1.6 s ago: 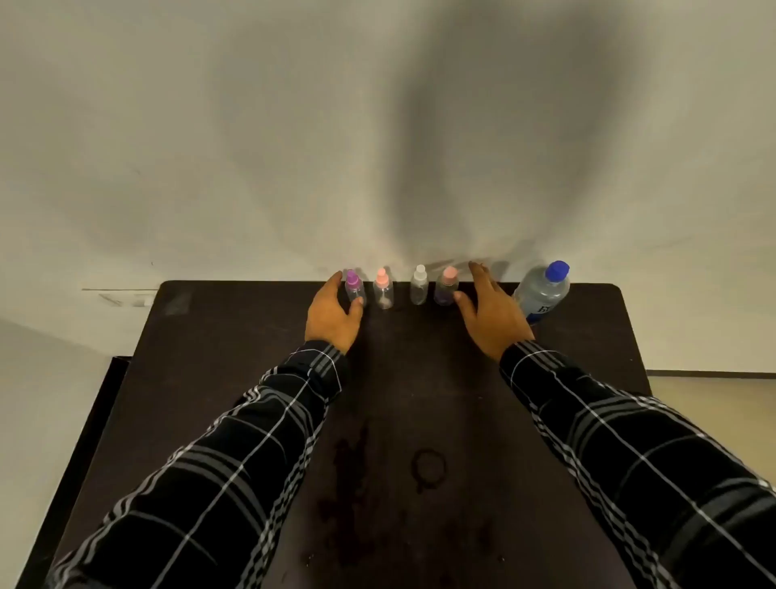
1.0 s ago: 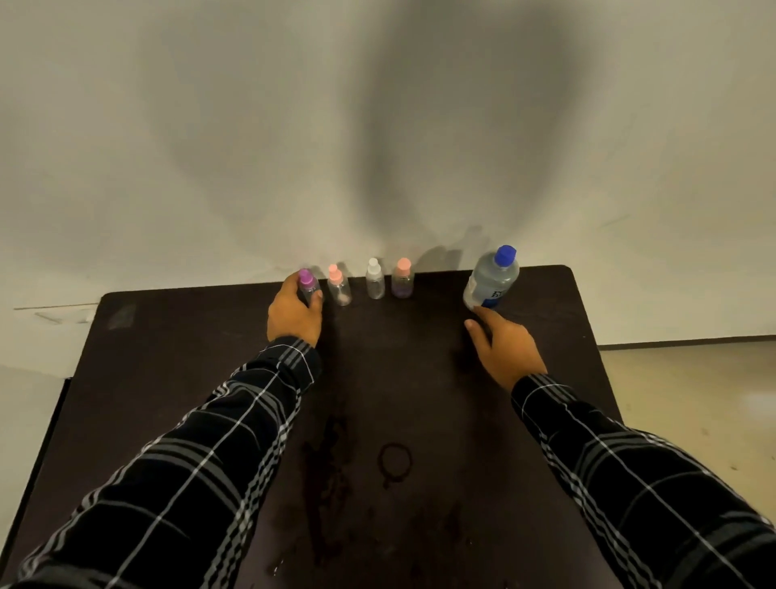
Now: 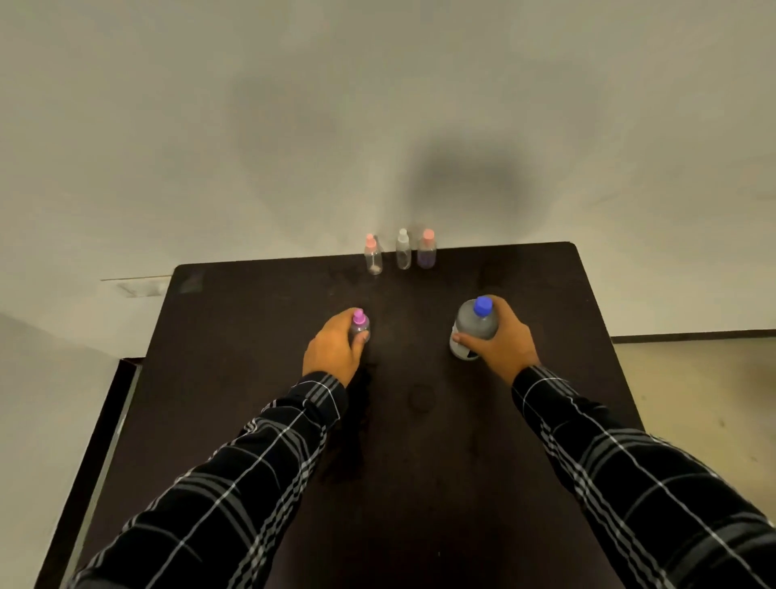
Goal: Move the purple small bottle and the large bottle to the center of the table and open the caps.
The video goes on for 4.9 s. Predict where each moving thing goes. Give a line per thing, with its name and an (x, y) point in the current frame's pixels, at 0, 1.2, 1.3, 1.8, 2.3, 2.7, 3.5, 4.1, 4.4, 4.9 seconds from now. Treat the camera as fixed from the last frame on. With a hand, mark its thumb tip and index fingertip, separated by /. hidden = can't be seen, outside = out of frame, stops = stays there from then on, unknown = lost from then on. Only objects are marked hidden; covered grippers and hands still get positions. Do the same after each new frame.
small clear bottle (purple sprayer's bottle): (359, 332) (346, 434) (343, 433) (340, 430) (342, 431) (343, 429) (336, 411) (341, 411) (339, 411) (341, 419)
purple spray cap with tube: (360, 318) (349, 420) (347, 421) (347, 418) (347, 420) (346, 419) (397, 395) (405, 440) stops
large clear bottle with blue label: (473, 329) (453, 408) stops
blue screw cap: (483, 306) (461, 393) stops
left hand: (362, 332)/(356, 311) (357, 438)/(351, 423) (353, 437)/(349, 423) (352, 439)/(349, 413) (353, 439)/(348, 414) (351, 436)/(346, 412) (344, 422)/(339, 403) (351, 424)/(340, 393) (348, 424)/(341, 398) (346, 431)/(342, 411)
right hand: (455, 337)/(477, 301) (359, 440)/(368, 424) (344, 438)/(353, 421) (345, 423)/(343, 420) (347, 430)/(338, 406) (345, 426)/(338, 413) (386, 408)/(393, 394) (403, 450)/(427, 443) (495, 426)/(501, 430) (447, 403)/(464, 388)

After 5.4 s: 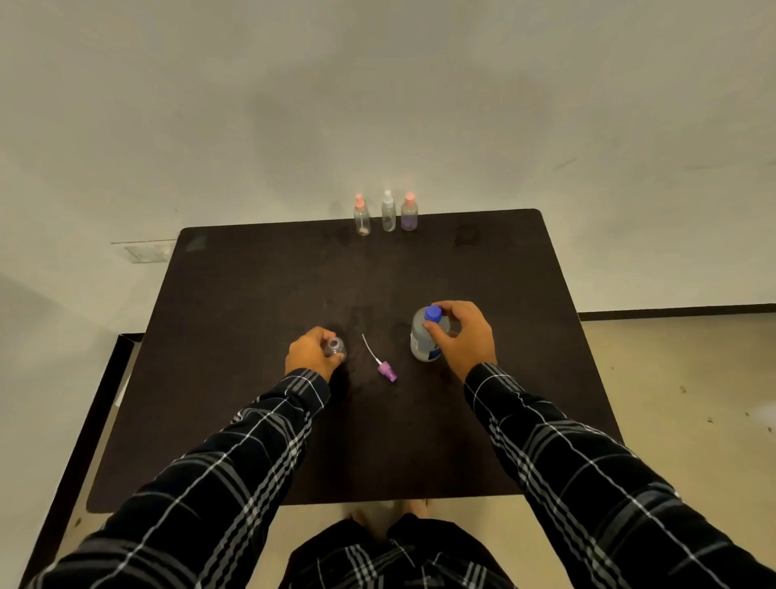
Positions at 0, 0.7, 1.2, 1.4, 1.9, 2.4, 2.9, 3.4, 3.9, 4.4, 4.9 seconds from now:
blue screw cap: (433, 313) (433, 313) (433, 313) (432, 314) (433, 314) (432, 313) (436, 308) (463, 319) (460, 334) stops
left hand: (342, 358)/(335, 343) (344, 357)/(339, 342) (344, 358)/(339, 342) (347, 353)/(341, 340) (347, 354)/(341, 340) (345, 354)/(339, 340) (346, 354)/(340, 339) (345, 356)/(340, 337) (346, 354)/(341, 334) (350, 345)/(344, 326) (348, 349)/(343, 332)
right hand: (429, 325)/(436, 310) (430, 325)/(435, 307) (431, 325)/(434, 306) (431, 326)/(435, 307) (431, 325)/(435, 306) (432, 325)/(434, 304) (435, 319)/(434, 299) (462, 329)/(468, 312) (456, 342)/(464, 328) (464, 322)/(469, 309) (465, 325)/(465, 329)

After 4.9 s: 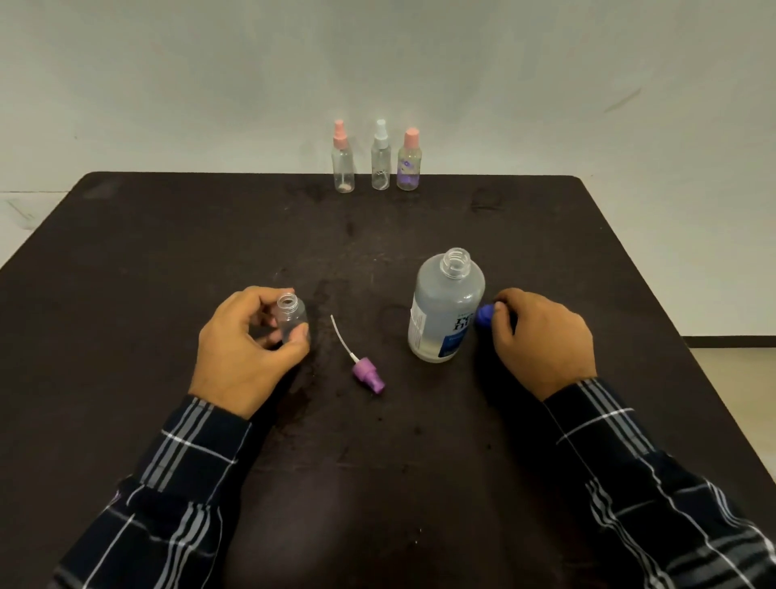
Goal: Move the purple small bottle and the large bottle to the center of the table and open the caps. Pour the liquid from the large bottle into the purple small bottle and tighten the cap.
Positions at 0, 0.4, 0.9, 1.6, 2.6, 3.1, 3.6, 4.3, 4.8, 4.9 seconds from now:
small clear bottle (purple sprayer's bottle): (291, 319) (289, 322) (293, 340) (302, 343) stops
large clear bottle with blue label: (445, 307) (445, 307) (442, 311) (393, 305) (358, 315) (358, 311) stops
left hand: (304, 331)/(297, 301) (304, 337)/(295, 317) (308, 358)/(298, 331) (318, 362)/(305, 340) stops
right hand: (499, 301)/(497, 312) (453, 296)/(489, 237) (408, 328)/(450, 277) (372, 344)/(395, 266) (358, 354)/(352, 273) (369, 342)/(347, 269) (371, 339)/(344, 265) (374, 336)/(345, 263) stops

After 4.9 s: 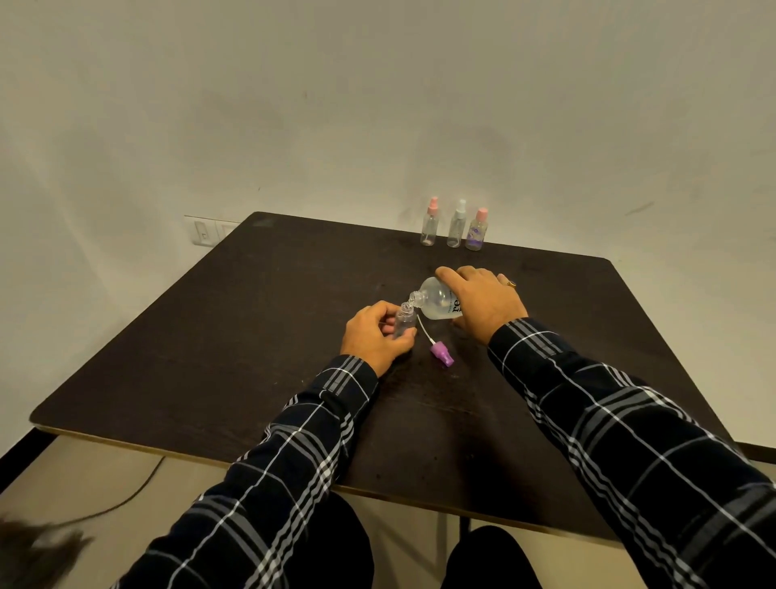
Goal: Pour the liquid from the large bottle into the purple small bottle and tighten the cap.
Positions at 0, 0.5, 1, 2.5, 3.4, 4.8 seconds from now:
purple spray cap with tube: (443, 353) (443, 353) (443, 353) (443, 353) (443, 353) (458, 290)
large clear bottle with blue label: (444, 299) (443, 299) (444, 298) (445, 302) (491, 304) (491, 304)
right hand: (454, 321)/(439, 272) (453, 320)/(439, 272) (454, 319)/(438, 272) (446, 329)/(443, 277) (460, 315)/(479, 338) (465, 301)/(459, 275)

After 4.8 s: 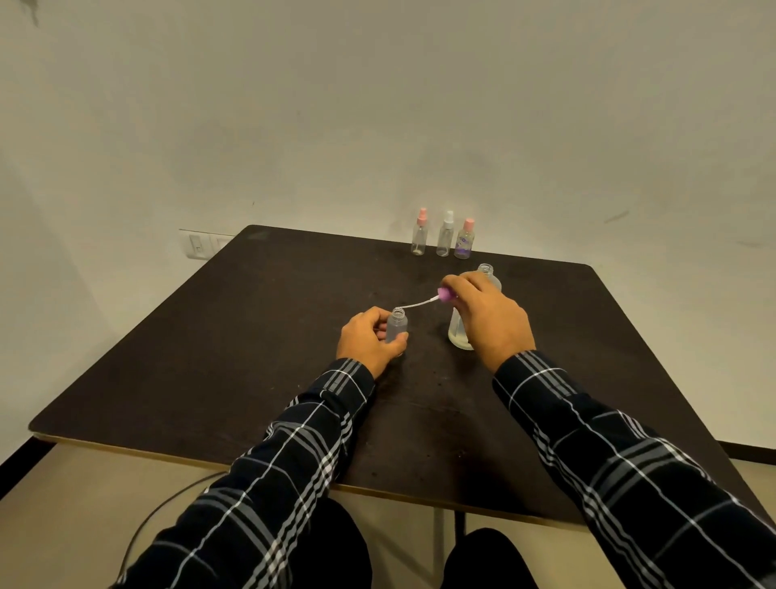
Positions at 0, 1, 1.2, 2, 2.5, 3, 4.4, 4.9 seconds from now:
small clear bottle (purple sprayer's bottle): (396, 325) (394, 326) (394, 331) (395, 328) (394, 330) (393, 327) (407, 292) (400, 244)
purple spray cap with tube: (446, 294) (397, 305) (399, 305) (398, 305) (401, 305) (400, 303) (406, 266) (400, 224)
large clear bottle with blue label: (470, 311) (470, 311) (470, 311) (470, 311) (470, 311) (470, 311) (484, 302) (481, 291)
left hand: (405, 338)/(396, 323) (404, 339)/(396, 326) (403, 341)/(395, 327) (402, 340)/(397, 326) (403, 337)/(396, 322) (404, 337)/(397, 327) (409, 295)/(403, 282) (405, 244)/(394, 233)
right hand: (453, 304)/(447, 279) (396, 315)/(391, 303) (387, 318)/(406, 313) (393, 314)/(393, 303) (389, 308)/(390, 300) (396, 313)/(392, 294) (457, 328)/(481, 303) (458, 321)/(477, 295)

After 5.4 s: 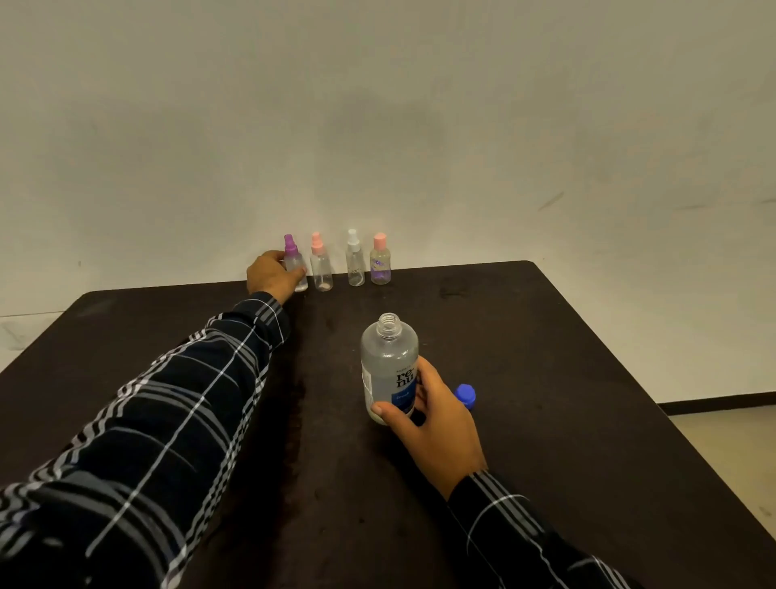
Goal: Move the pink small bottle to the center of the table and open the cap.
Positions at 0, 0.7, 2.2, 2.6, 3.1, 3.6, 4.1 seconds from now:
small clear bottle (purple sprayer's bottle): (296, 271) hidden (283, 288) stops
purple spray cap with tube: (290, 244) hidden (277, 256) stops
large clear bottle with blue label: (390, 370) (392, 372) (389, 415) stops
small clear bottle (pink sprayer's bottle): (321, 272) (321, 272) (309, 428) (310, 430) (308, 433) (311, 431) (320, 426)
pink spray cap with tube: (316, 243) hidden (311, 386) (311, 388) (313, 386) (312, 388) (357, 393)
left hand: (306, 269)/(285, 259) (315, 246)/(326, 228) (319, 448)/(315, 411) (319, 450)/(319, 411) (322, 448)/(323, 415) (321, 451)/(323, 418) (324, 444)/(322, 410)
right hand: (375, 408)/(397, 356) (375, 409)/(398, 356) (302, 412)/(316, 406) (293, 417)/(321, 399) (296, 410)/(306, 392) (293, 416)/(314, 384) (338, 417)/(344, 391)

